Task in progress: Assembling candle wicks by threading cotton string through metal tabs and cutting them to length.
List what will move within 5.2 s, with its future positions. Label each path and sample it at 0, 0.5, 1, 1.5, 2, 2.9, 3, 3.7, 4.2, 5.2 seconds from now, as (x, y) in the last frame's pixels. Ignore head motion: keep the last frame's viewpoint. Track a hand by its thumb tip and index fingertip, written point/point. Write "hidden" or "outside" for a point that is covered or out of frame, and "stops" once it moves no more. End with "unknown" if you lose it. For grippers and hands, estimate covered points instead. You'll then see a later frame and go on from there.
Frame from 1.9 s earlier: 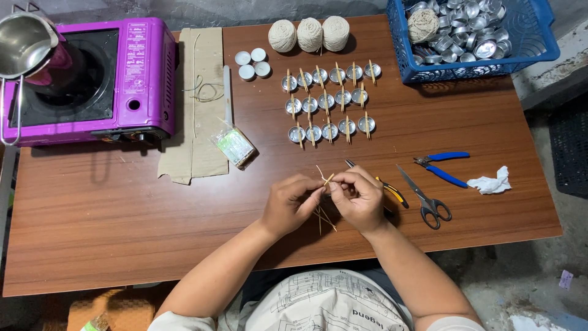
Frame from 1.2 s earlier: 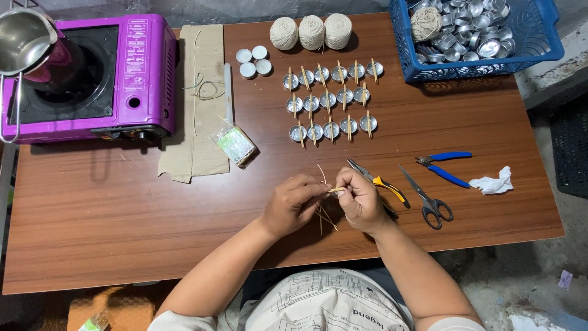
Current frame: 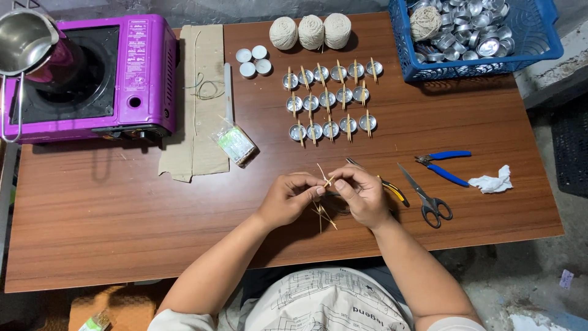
wooden toothpick clamp with wick: (328, 182) (329, 183) (329, 184) (329, 184) (323, 178) (322, 175) (322, 174) (316, 166) (316, 158) (313, 164)
left hand: (324, 188)/(328, 183) (325, 190)/(329, 188) (326, 191)/(330, 190) (326, 190)/(331, 190) (322, 184)/(326, 185) (323, 182)/(322, 177) (323, 183)/(322, 179) (317, 173)/(320, 171) stops
right hand: (335, 182)/(329, 176) (330, 183)/(329, 184) (330, 183)/(329, 185) (330, 182)/(327, 184) (330, 179)/(321, 172) (321, 186)/(324, 194) (321, 186)/(323, 194) (381, 133)/(381, 135) (478, 29)/(473, 19) (394, 92)/(394, 85)

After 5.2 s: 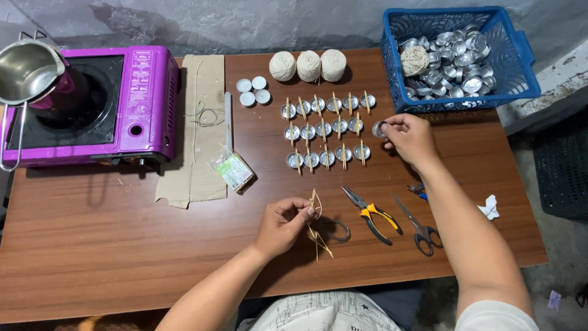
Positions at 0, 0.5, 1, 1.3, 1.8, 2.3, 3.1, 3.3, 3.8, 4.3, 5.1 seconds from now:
wooden toothpick clamp with wick: (311, 201) (311, 202) (309, 200) (308, 198) (362, 160) (375, 131) stops
wooden toothpick clamp: hidden hidden hidden hidden hidden hidden hidden hidden (311, 214) (311, 214) (311, 197)
left hand: (314, 208)/(314, 205) (314, 208)/(314, 205) (310, 204)/(310, 201) (310, 202)/(311, 198) (310, 205)/(311, 201) (314, 208)/(315, 205) (316, 212)/(316, 208) (316, 211)/(317, 206) (307, 224)/(307, 212) (303, 216)/(304, 213) (301, 200)/(300, 201)
right hand: (386, 127)/(386, 121) (377, 122)/(381, 122) (323, 222)/(319, 215) (310, 213)/(306, 215) (358, 161)/(355, 165) (379, 139)/(379, 142) (376, 136)/(377, 143) (378, 138)/(378, 145) (341, 198)/(334, 194) (326, 210)/(318, 208) (331, 190)/(331, 189)

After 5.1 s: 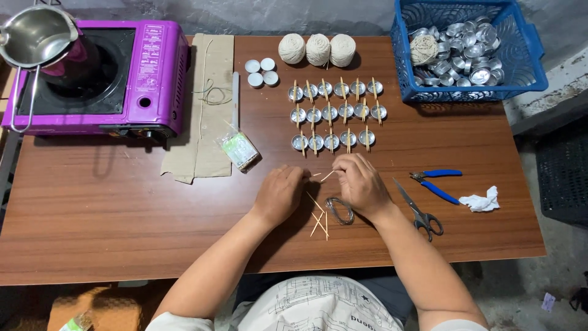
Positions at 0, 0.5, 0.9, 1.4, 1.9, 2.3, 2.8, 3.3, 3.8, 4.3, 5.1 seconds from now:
short cotton wick: (329, 175) (340, 161) (341, 158) (347, 163) (362, 174) (331, 176) (326, 178) hidden hidden hidden (326, 188)
wooden toothpick clamp: (314, 176) (316, 197) (322, 193) (313, 169) (318, 171) (323, 179) (321, 182) (320, 183) (319, 184) (319, 184) (324, 187)
coil of metal wire: (340, 211) (340, 211) (342, 208) (353, 213) stops
left hand: (303, 179)/(303, 180) (308, 197)/(311, 194) (309, 189)/(306, 188) (307, 174)/(310, 174) (311, 175)/(314, 176) (319, 183)/(323, 183) (320, 185)/(321, 181) (320, 187)/(320, 185) (318, 189)/(317, 185) (318, 188)/(318, 184) (323, 187)/(327, 185)
right hand: (334, 171)/(334, 170) (342, 165)/(341, 157) (341, 164)/(338, 155) (350, 163)/(344, 156) (359, 174)/(350, 169) (331, 174)/(327, 170) (327, 179)/(323, 175) (321, 184)/(317, 180) (321, 184)/(319, 183) stops

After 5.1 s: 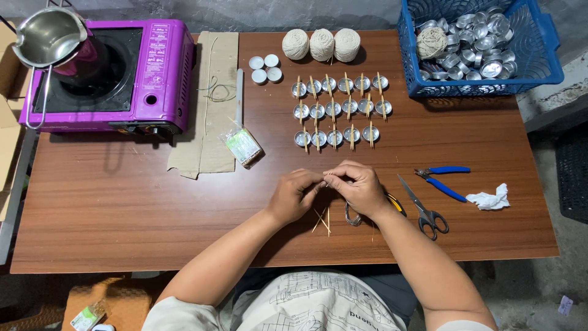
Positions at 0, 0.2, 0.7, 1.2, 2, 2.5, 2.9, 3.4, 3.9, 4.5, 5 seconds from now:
short cotton wick: (327, 183) (328, 184) (332, 172) (330, 176) (327, 180) stops
right hand: (324, 176)/(323, 176) (325, 177)/(323, 179) (338, 169)/(332, 162) (334, 172)/(330, 167) (332, 177)/(325, 173) (329, 175)/(324, 159) (328, 177)/(325, 173) (328, 176)/(334, 165) (327, 174)/(325, 170) (327, 176)/(323, 174) (331, 178)/(325, 181)

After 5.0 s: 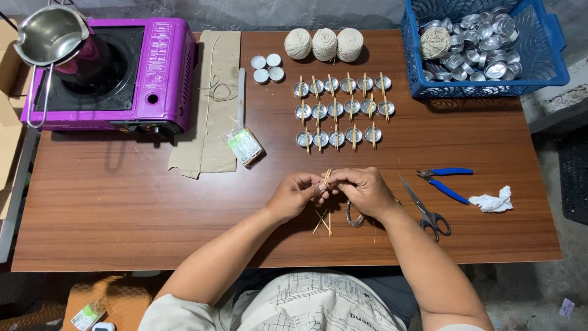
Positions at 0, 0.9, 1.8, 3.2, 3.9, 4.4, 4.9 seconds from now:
right hand: (334, 179)/(327, 182) (336, 178)/(327, 175) (332, 180)/(326, 184) (336, 175)/(328, 168) (331, 179)/(327, 177) (327, 182)/(328, 185) (327, 184)/(329, 187)

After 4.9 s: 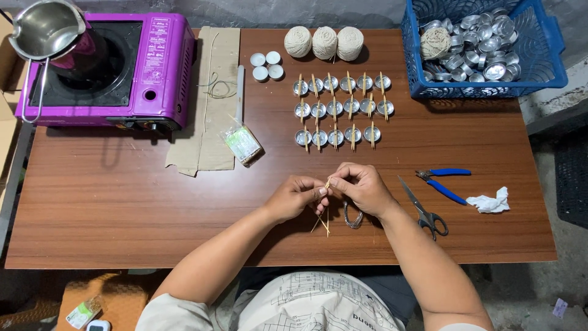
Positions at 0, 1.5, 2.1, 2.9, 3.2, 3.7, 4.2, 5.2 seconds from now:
short cotton wick: (328, 184) (322, 180) (324, 182) (324, 183) (323, 183) (321, 193) stops
wooden toothpick clamp: (327, 186) (321, 180) (323, 183) (324, 183) (323, 183) (320, 193) (323, 198) (320, 192)
black-handled scissors: (424, 213) (424, 213) (424, 215) (445, 216) (380, 247) (340, 238) (346, 239) (351, 237)
left hand: (328, 190)/(332, 192) (320, 187)/(326, 190) (322, 189)/(328, 193) (322, 190)/(328, 194) (321, 191)/(327, 194) (316, 202)/(321, 207) (319, 206)/(325, 211) (317, 200)/(322, 206)
right hand: (326, 183)/(328, 186) (435, 193)/(432, 179) (428, 233)/(435, 212) (455, 233)/(458, 212) (377, 275)/(363, 244) (349, 265)/(322, 247) (360, 263)/(331, 251) (354, 252)/(337, 241)

